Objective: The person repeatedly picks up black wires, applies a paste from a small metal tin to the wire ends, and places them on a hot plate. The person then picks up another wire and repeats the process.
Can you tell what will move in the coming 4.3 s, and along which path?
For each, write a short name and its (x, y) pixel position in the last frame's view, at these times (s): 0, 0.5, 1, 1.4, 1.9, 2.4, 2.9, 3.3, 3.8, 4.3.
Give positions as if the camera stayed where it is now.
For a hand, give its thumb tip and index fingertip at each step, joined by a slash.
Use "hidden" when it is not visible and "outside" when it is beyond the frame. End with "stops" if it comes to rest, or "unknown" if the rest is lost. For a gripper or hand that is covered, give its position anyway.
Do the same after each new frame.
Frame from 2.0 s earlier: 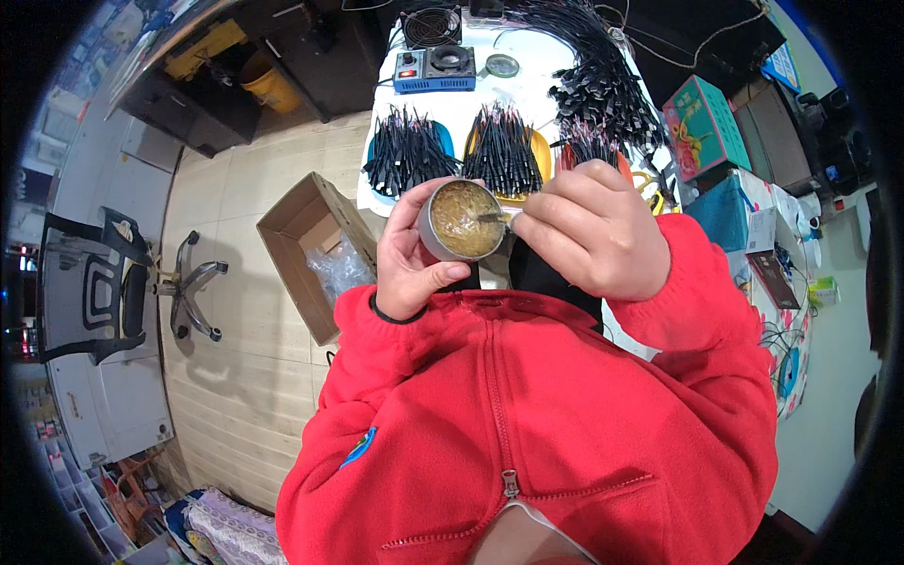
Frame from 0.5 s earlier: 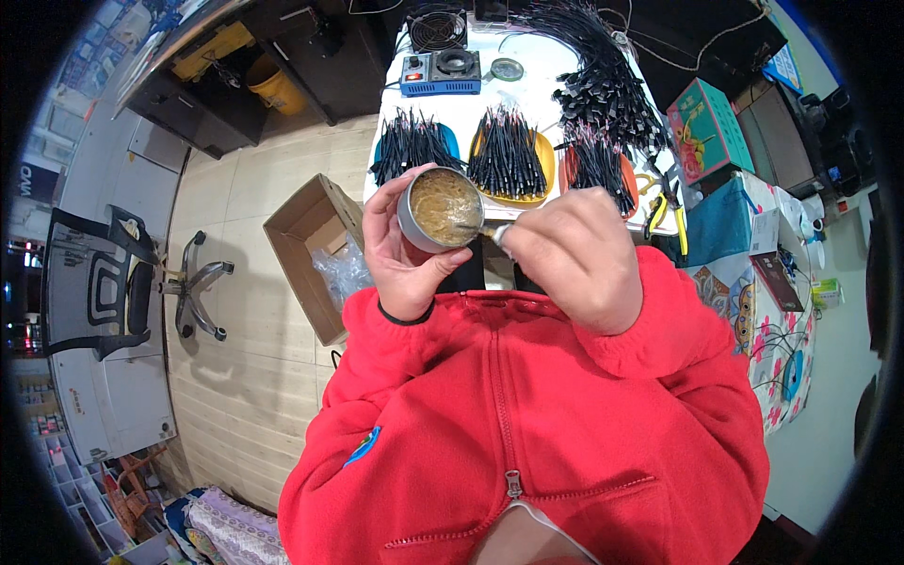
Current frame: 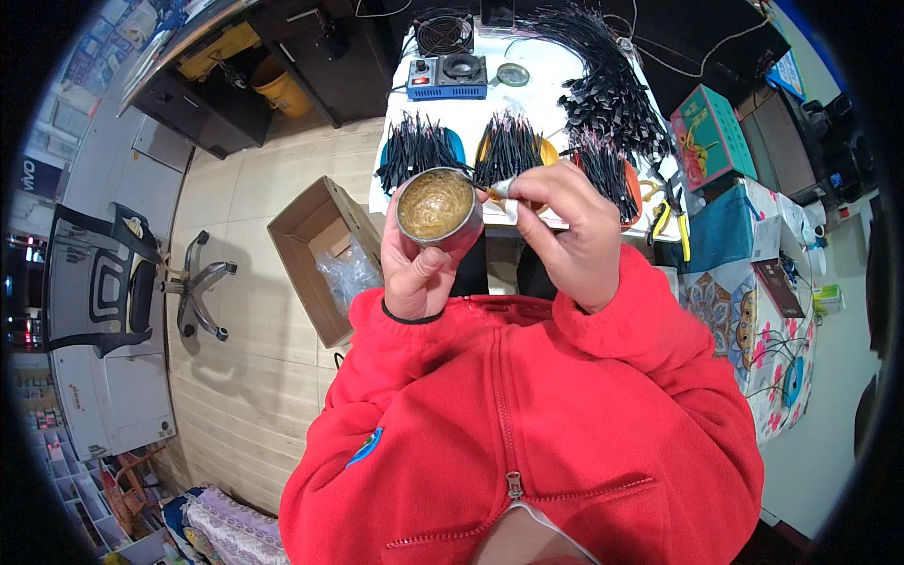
round metal tin of paste: (436, 208) (439, 207) (426, 210) (436, 214) (438, 161) (466, 80) (470, 79) (468, 81) (463, 86) (470, 78)
small yellow-handled scraper tool: (487, 191) (474, 217) (529, 200) (519, 205) (545, 161) (525, 67) (513, 77) (519, 62) (511, 90) (560, 64)
left hand: (442, 250)/(423, 175) (465, 256)/(405, 180) (461, 252)/(385, 183) (474, 258)/(403, 185) (455, 191)/(423, 142) (484, 111)/(447, 61) (492, 102)/(452, 71) (500, 106)/(442, 68) (498, 111)/(443, 71) (484, 102)/(453, 68)
right hand: (519, 211)/(514, 194) (529, 240)/(510, 217) (544, 205)/(540, 187) (533, 206)/(531, 209) (572, 171)/(566, 159) (543, 75)/(546, 68) (531, 94)/(534, 78) (550, 93)/(543, 67) (546, 127)/(537, 97) (573, 68)/(569, 64)

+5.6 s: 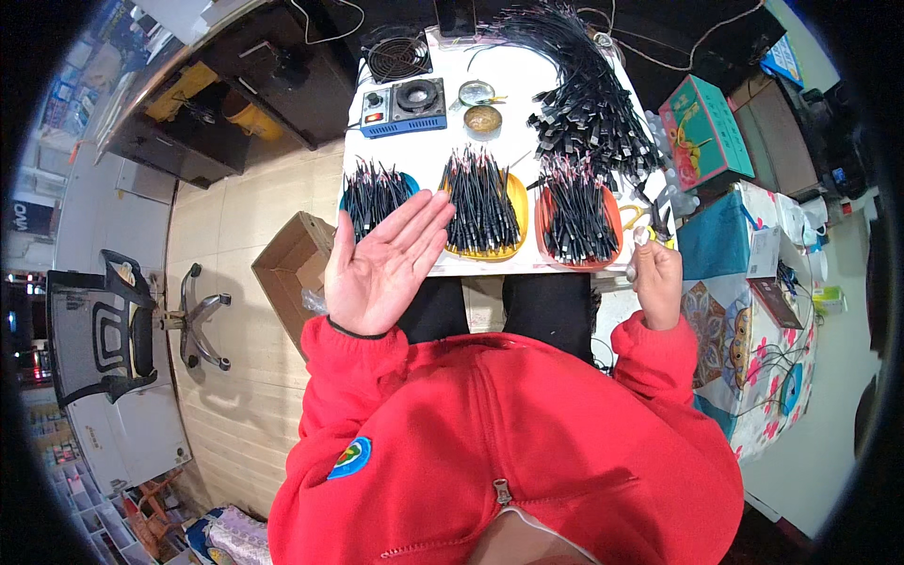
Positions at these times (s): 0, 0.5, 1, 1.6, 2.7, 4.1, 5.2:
short black wire: hidden hidden hidden hidden (361, 191) (347, 242) (459, 285)
left hand: (343, 207)/(424, 192) (487, 144)/(479, 143) (523, 154)/(519, 152) (510, 139)/(509, 140) (360, 201)/(359, 192) (348, 242)/(363, 237) (452, 295)/(465, 284)
right hand: (640, 234)/(631, 268) (623, 253)/(615, 281) (619, 258)/(619, 280) (620, 261)/(619, 286) (600, 280)/(595, 288) (374, 250)/(357, 237) (476, 277)/(470, 266)

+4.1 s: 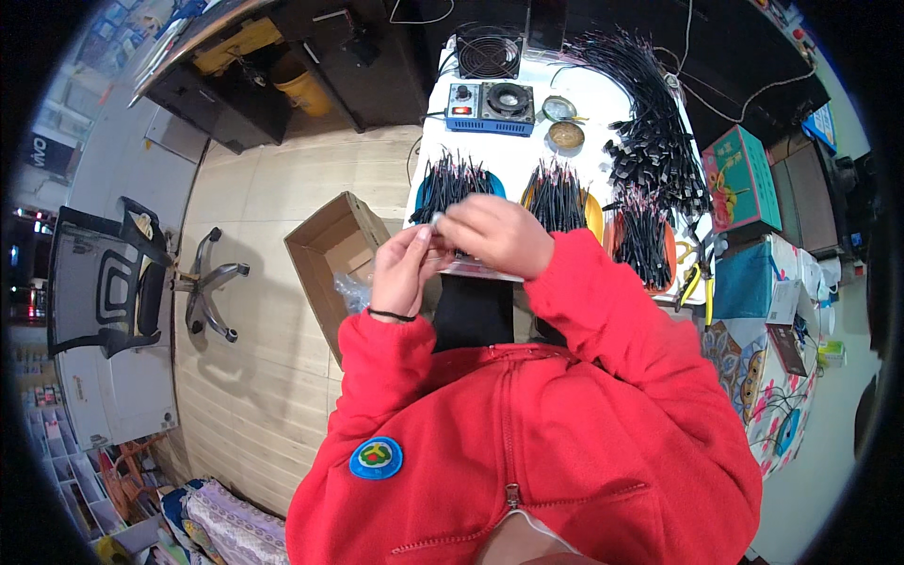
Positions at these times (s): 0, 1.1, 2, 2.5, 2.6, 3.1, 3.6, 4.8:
short black wire: (431, 230) (563, 292) (515, 259) (515, 264) (516, 262) hidden hidden (592, 351)
short black wire: hidden hidden (577, 215) (578, 215) (583, 220) (556, 248) (564, 267) (591, 353)
left hand: (427, 230)/(442, 228) (554, 301)/(565, 292) (513, 269)/(520, 263) (513, 272)/(522, 269) (513, 267)/(523, 264) (551, 206)/(559, 206) (562, 211)/(574, 215) (581, 348)/(591, 352)
right hand: (463, 244)/(451, 227) (583, 287)/(577, 276) (574, 221)/(585, 226) (576, 224)/(585, 232) (582, 229)/(586, 243) (571, 250)/(574, 255) (582, 289)/(583, 288) (610, 361)/(610, 347)

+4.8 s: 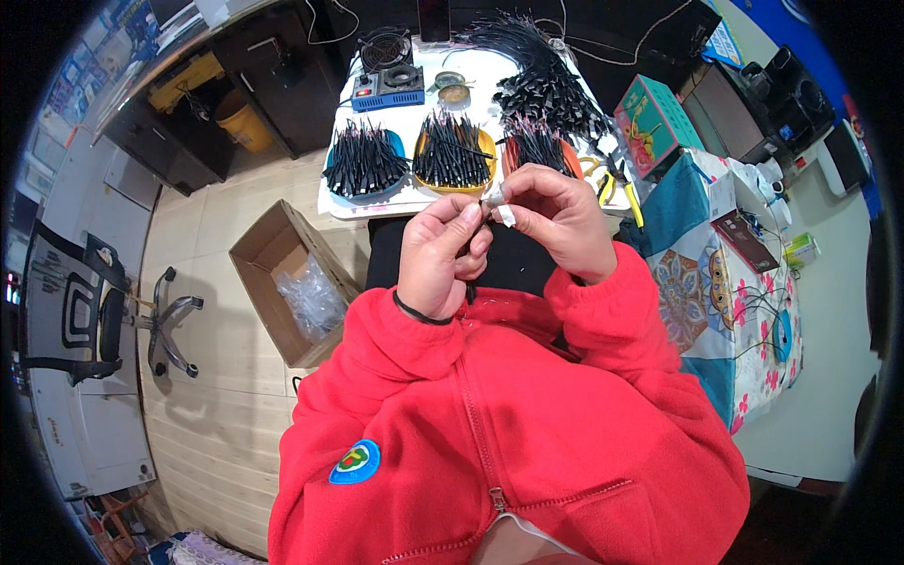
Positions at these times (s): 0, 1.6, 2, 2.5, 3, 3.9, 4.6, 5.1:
short black wire: (482, 206) (440, 201) (447, 201) (448, 201) (481, 166) (509, 212) (515, 237) (485, 210)
short black wire: hidden hidden (542, 150) (540, 153) (515, 180) (514, 215) hidden hidden
left hand: (470, 207)/(482, 211) (438, 205)/(446, 209) (446, 206)/(454, 211) (446, 208)/(453, 212) (476, 172)/(486, 172) (501, 218)/(513, 216) (506, 243)/(518, 248) (479, 218)/(489, 222)
right hand: (504, 213)/(497, 195) (555, 159)/(562, 164) (542, 153)/(552, 156) (541, 149)/(546, 153) (517, 198)/(527, 194) (525, 213)/(524, 203) (527, 225)/(516, 220) (562, 96)/(564, 99)

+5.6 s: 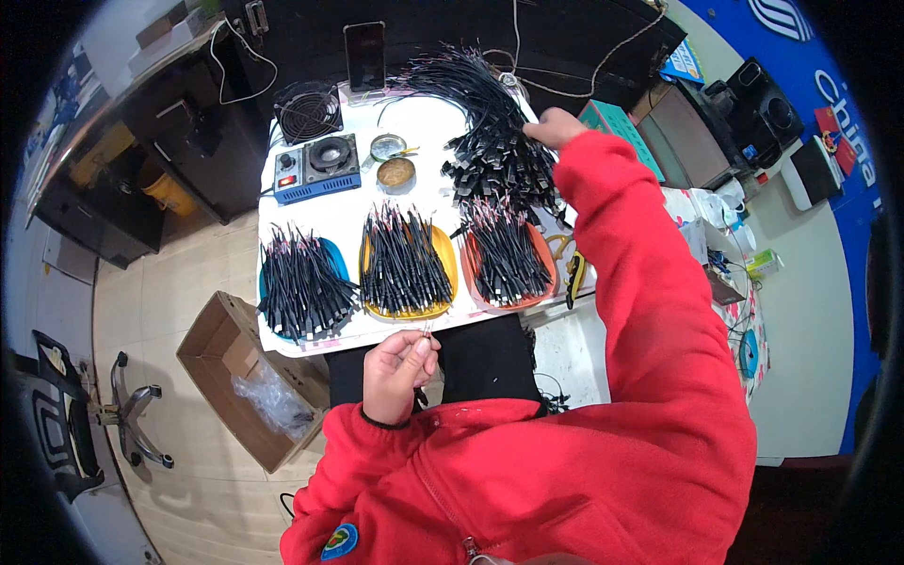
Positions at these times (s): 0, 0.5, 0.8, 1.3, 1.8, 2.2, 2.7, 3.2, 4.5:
short black wire: (427, 333) (500, 241) (457, 201) (485, 334) (506, 398) (526, 464) (503, 436) (515, 479) (504, 457)
long black USB cable: (523, 124) (503, 322) (463, 282) (463, 414) (519, 525) (525, 467) (505, 442) hidden hidden
left hand: (424, 343)/(435, 342) (494, 246)/(505, 244) (461, 217)/(472, 224) (483, 348)/(486, 345) (578, 397)/(572, 391) (514, 469)/(511, 459) (495, 445)/(503, 435) (502, 486)/(504, 481) (494, 472)/(506, 456)
right hand: (524, 134)/(538, 137) (518, 379)/(516, 381) (453, 398)/(462, 384) (464, 422)/(469, 402) (581, 490)/(606, 486) (536, 472)/(547, 466) (527, 436)/(523, 421) (527, 481)/(548, 473) (511, 451)/(485, 435)

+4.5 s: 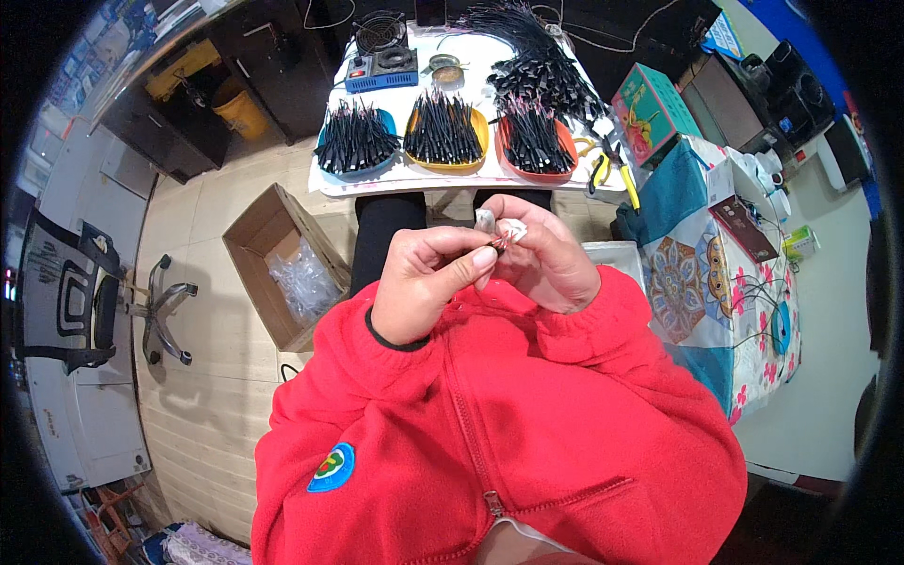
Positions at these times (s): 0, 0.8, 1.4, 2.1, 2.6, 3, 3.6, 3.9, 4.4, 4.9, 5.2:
short black wire: (500, 243) (498, 245) (491, 239) (477, 253) (485, 254) (485, 250) (480, 228) (474, 232) (478, 245) (449, 241) (447, 242)
left hand: (487, 256)/(502, 245) (493, 250)/(504, 255) (489, 246)/(499, 244) (474, 262)/(482, 266) (477, 263)/(485, 266) (468, 273)/(476, 255) (473, 260)/(470, 239) (469, 255)/(468, 240) (471, 256)/(476, 256) (445, 263)/(444, 249) (443, 264)/(441, 252)
right hand: (506, 229)/(484, 220) (505, 234)/(483, 210) (496, 230)/(493, 202) (551, 197)/(543, 208) (506, 258)/(502, 243) (501, 256)/(494, 251) (494, 234)/(498, 236) (490, 241)/(496, 235) (490, 246)/(496, 240) (463, 236)/(470, 234) (462, 239)/(469, 236)

